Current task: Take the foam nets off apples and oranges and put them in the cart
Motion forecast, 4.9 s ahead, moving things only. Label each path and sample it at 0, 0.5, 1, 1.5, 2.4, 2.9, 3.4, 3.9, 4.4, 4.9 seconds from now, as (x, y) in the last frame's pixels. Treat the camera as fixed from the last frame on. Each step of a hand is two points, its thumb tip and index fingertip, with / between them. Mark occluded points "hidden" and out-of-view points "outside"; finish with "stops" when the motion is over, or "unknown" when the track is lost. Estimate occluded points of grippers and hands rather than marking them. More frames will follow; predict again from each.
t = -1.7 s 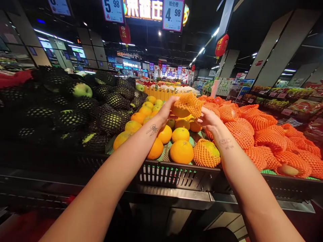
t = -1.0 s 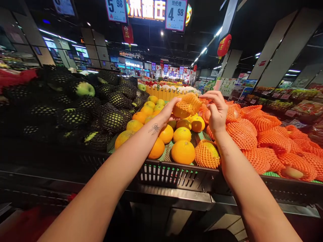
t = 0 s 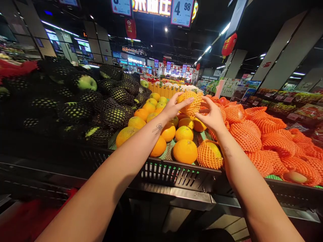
orange: (188, 104) (191, 102) (193, 99) (196, 100) (201, 99) (194, 100) (187, 101) (187, 105) (187, 104) hidden
orange foam net: (192, 102) (196, 101) (201, 100) (203, 101) (203, 99) (195, 98) (190, 95) (192, 100) (191, 97) hidden
left hand: (193, 99)/(187, 95) (196, 107)/(194, 98) (197, 110)/(197, 99) (198, 117)/(200, 102) (196, 102)/(194, 103) (191, 94)/(186, 93) (180, 92)/(190, 99) (185, 96)/(192, 105) (184, 95)/(186, 104) unknown
right hand: (193, 114)/(196, 98) (193, 110)/(197, 93) (199, 108)/(201, 94) (200, 104)/(199, 98) (209, 97)/(203, 98) (203, 98)/(198, 97) (190, 108)/(197, 102) (196, 111)/(199, 111) (197, 111)/(198, 113) (192, 108)/(190, 110)

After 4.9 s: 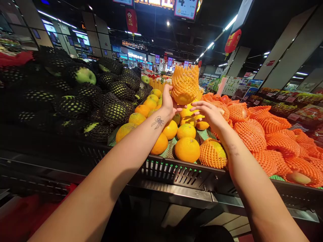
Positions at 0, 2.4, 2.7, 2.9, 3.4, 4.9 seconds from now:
right hand: (195, 105)/(193, 107) (192, 110)/(190, 106) (197, 110)/(199, 102) (198, 110)/(202, 101) (194, 113)/(199, 100) (195, 110)/(200, 103)

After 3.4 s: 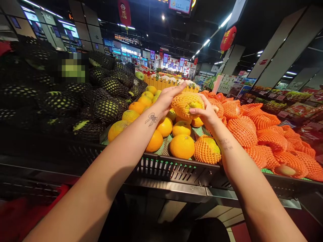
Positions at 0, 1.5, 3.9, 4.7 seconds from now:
orange: (189, 106) (189, 106) (202, 126) (200, 130)
orange foam net: (187, 106) (188, 106) (202, 128) (200, 131)
left hand: (188, 80)/(183, 92) (190, 88)/(183, 95) (183, 88)/(182, 106) (185, 90)/(182, 108)
right hand: (189, 110)/(194, 97) (190, 107)/(195, 100) (194, 118)/(198, 119) (197, 134)/(203, 125)

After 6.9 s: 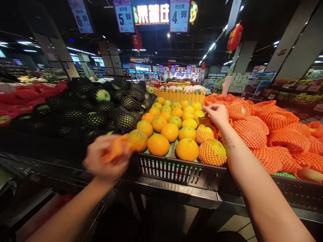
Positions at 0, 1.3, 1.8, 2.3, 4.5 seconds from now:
yellow-green orange: (187, 134) (187, 134) (187, 134) (188, 133) (191, 112)
orange foam net: (116, 149) (192, 115) (197, 113) (210, 110) (193, 128)
right hand: (202, 106)/(204, 112) (197, 112)/(198, 109) (198, 111)/(196, 109) (208, 103)/(210, 105) (188, 120)/(189, 116)

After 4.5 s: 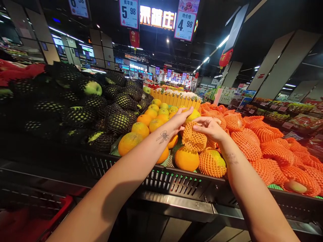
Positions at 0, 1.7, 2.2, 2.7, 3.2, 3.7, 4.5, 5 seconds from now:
yellow-green orange: (192, 119) (194, 118) (190, 117) (186, 112) (184, 110) (185, 104) (192, 113) hidden
orange foam net: (194, 136) (206, 113) (201, 114) (201, 115) (208, 112) (203, 114) (201, 117) (192, 107)
left hand: (195, 107)/(193, 109) (194, 103)/(199, 111) (194, 105)/(191, 108) (185, 98)/(186, 107) (179, 101)/(179, 104) (183, 99)/(178, 100) (200, 113)/(196, 107) unknown
right hand: (193, 128)/(192, 124) (211, 107)/(206, 109) (198, 114)/(200, 108) (201, 114)/(208, 117) (205, 115)/(209, 107) (201, 115)/(206, 118) (195, 121)/(204, 123) (203, 112)/(205, 107)

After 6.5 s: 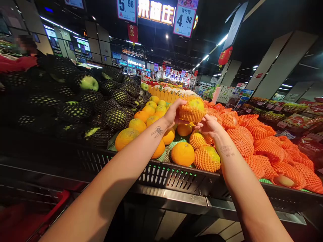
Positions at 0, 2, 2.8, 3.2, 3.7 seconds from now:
yellow-green orange: (194, 110) (199, 111) (202, 108) (202, 109) (192, 112)
left hand: (188, 102)/(189, 107) (195, 107)/(188, 111) (196, 109)/(188, 113) (191, 119)/(186, 116) (196, 124)/(194, 104)
right hand: (195, 109)/(200, 116) (199, 109)/(197, 108) (208, 103)/(200, 103) (209, 103)/(200, 102) (199, 103)/(192, 112)

